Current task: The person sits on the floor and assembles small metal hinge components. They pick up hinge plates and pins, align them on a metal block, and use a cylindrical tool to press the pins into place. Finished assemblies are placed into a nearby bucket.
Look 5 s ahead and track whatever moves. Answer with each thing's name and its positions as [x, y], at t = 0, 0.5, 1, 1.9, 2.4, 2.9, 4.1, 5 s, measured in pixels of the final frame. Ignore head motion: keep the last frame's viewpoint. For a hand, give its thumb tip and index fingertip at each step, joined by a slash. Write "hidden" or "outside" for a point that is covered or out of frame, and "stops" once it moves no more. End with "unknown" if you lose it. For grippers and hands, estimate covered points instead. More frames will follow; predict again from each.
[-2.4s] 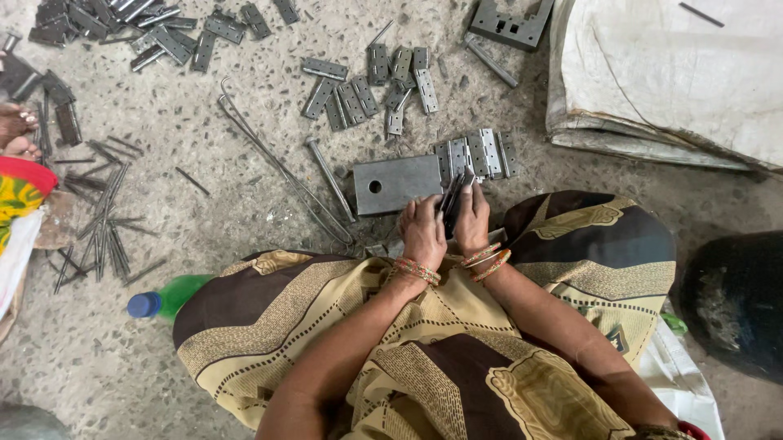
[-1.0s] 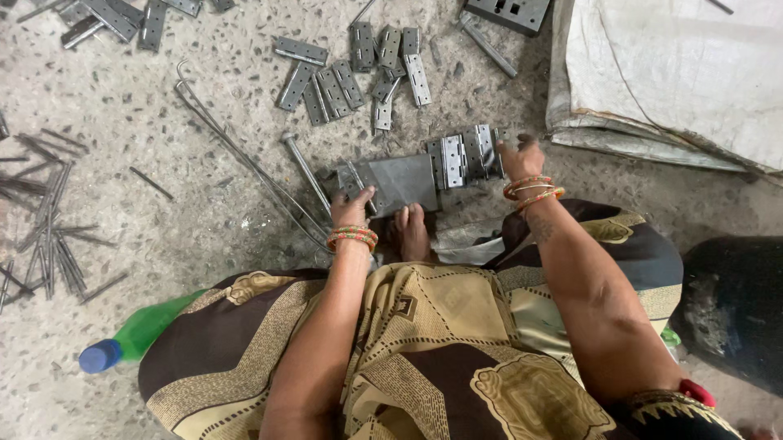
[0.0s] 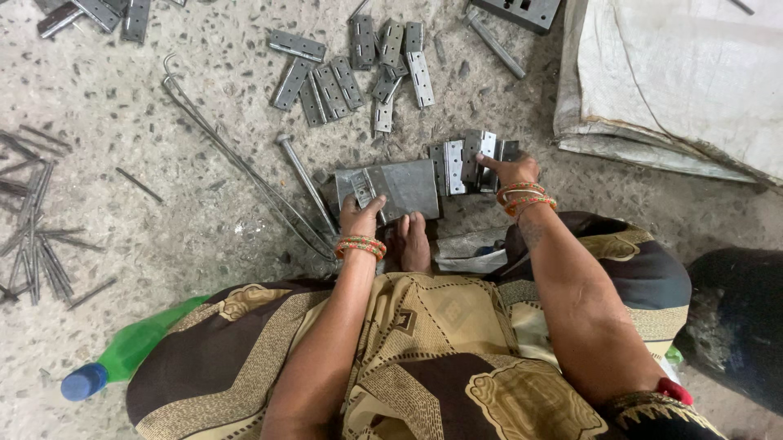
long steel bolt tool: [308, 185] [308, 185] [308, 185] [308, 185] [308, 185] [308, 185] [300, 168] [386, 177]
stack of steel hinges: [499, 161] [493, 159] [483, 159] [404, 160] [407, 180] [410, 177] [401, 163] [401, 162]
left hand: [383, 195]/[370, 190] [380, 186]/[356, 181] [402, 182]/[379, 167] [401, 168]/[385, 158] [401, 189]/[391, 169] [399, 187]/[393, 167] [326, 193]/[302, 186] [366, 202]/[357, 192]
right hand: [473, 152]/[517, 163] [484, 151]/[514, 156] [486, 156]/[490, 144] [401, 162]/[402, 141] [407, 187]/[407, 162] [401, 186]/[399, 163] [387, 173]/[385, 147] [385, 173]/[387, 144]

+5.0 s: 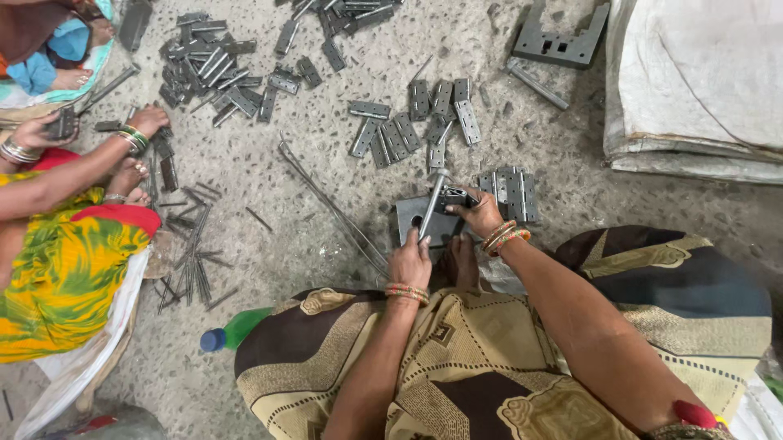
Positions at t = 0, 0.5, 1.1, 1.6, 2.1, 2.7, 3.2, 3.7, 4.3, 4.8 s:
long steel bolt tool: [432, 205] [434, 200] [439, 206] [461, 199] [466, 196] [448, 209] [440, 202] [430, 185] [447, 205] [457, 206]
left hand: [426, 235]/[419, 227] [422, 227]/[417, 220] [428, 233]/[423, 221] [444, 231]/[438, 218] [447, 232]/[441, 216] [435, 235]/[429, 222] [428, 232]/[424, 218] [423, 224]/[417, 213] [435, 233]/[431, 222] [441, 231]/[435, 220]

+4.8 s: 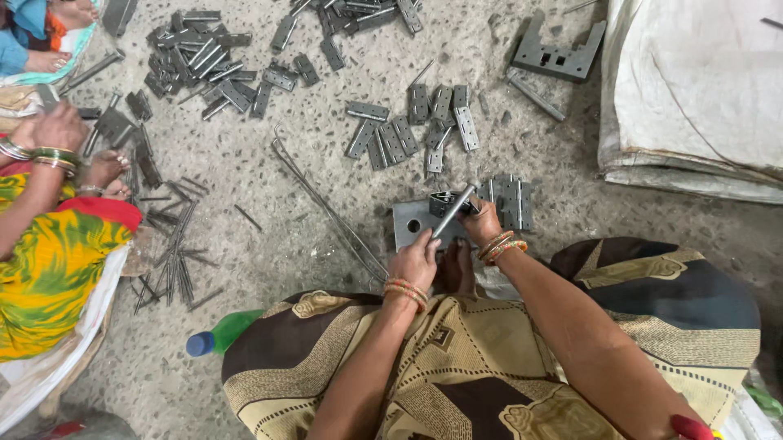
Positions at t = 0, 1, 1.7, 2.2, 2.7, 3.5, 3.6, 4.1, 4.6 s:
long steel bolt tool: [453, 213] [445, 195] [430, 204] [348, 213] [365, 210] stops
stack of steel hinges: [453, 204] [455, 206] [456, 202] [458, 201] [464, 208] [473, 192] [497, 192] outside hidden
left hand: [434, 237]/[429, 225] [428, 237]/[422, 219] [422, 228]/[415, 223] [364, 218]/[365, 219] [454, 217]/[439, 191] [439, 193]/[443, 194] [429, 193]/[440, 203] [398, 205]/[414, 210] [410, 211]/[424, 215]
right hand: [446, 209]/[444, 193] [441, 210]/[444, 188] [442, 208]/[445, 187] [443, 205]/[447, 189] [452, 212]/[454, 195] [473, 190]/[467, 197] [493, 188]/[485, 191] outside [728, 177]/[712, 165]

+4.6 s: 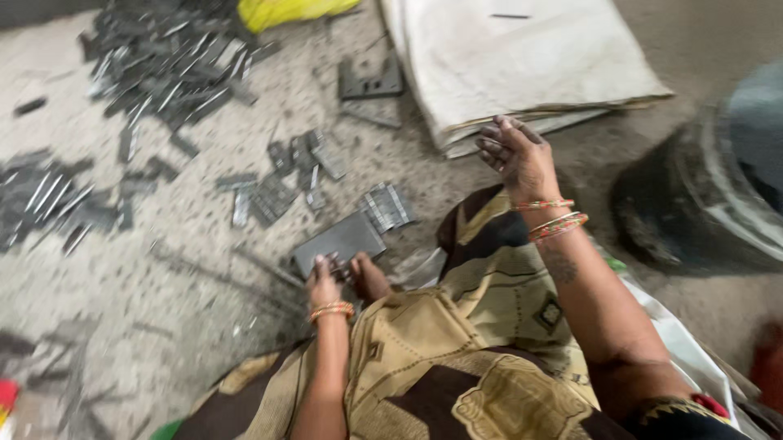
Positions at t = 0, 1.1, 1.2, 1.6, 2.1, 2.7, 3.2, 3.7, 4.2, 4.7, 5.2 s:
stack of steel hinges: [387, 208] [389, 215] [390, 217] [387, 217] [384, 216] [386, 212] [400, 205] [350, 218] [341, 240] [348, 238] [349, 233]
left hand: [316, 254]/[332, 252] [335, 259]/[351, 260] [336, 259]/[351, 259] [336, 260]/[350, 261] [351, 247]/[349, 247] [379, 225]/[360, 204] [396, 206]/[369, 184] [348, 220]/[330, 211] [341, 247]/[323, 232] [346, 247]/[326, 225] [307, 258]/[291, 246]
right hand: [506, 125]/[496, 121] [385, 211]/[407, 185] [386, 215]/[407, 192] [378, 214]/[394, 191] [381, 220]/[393, 189] [376, 221]/[397, 204] [389, 197]/[398, 187] [344, 217]/[342, 203] [340, 247]/[328, 228] [341, 251]/[327, 233] [341, 243]/[333, 234]

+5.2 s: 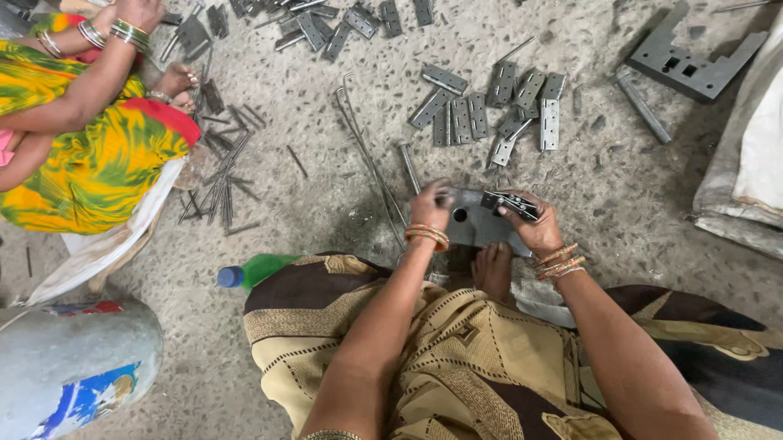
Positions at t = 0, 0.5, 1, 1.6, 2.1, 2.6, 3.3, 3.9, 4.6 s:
long steel bolt tool: [410, 171] [411, 177] [399, 150] [497, 211] [466, 165] [492, 169] [516, 210] [516, 217] [493, 188]
single dark steel hinge: hidden hidden [493, 197] [460, 167] stops
left hand: [453, 194]/[449, 173] [431, 209]/[417, 199] [408, 179]/[417, 181] [477, 235]/[473, 221] [460, 211]/[452, 182] [468, 216]/[463, 196] [488, 237]/[488, 218] [489, 240]/[489, 221] [475, 218]/[472, 198]

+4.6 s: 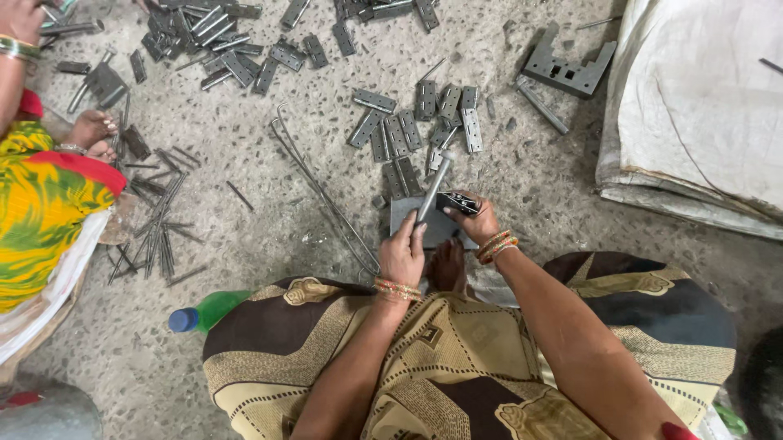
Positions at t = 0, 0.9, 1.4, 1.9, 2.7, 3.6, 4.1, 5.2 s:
long steel bolt tool: [433, 189] [438, 200] [437, 200] [454, 207] [393, 189] [358, 203] [338, 211] [338, 211]
left hand: [422, 223]/[417, 205] [425, 227]/[420, 214] [426, 227]/[422, 214] [439, 236]/[436, 223] [402, 205]/[402, 198] [392, 209]/[388, 202] [389, 193]/[394, 188] [427, 188]/[426, 185]
right hand: [440, 208]/[440, 191] [440, 208]/[442, 192] [442, 209]/[443, 192] [449, 211]/[447, 195] [448, 205]/[448, 189] [452, 199]/[452, 190] [450, 202]/[453, 180] [454, 199]/[458, 194]

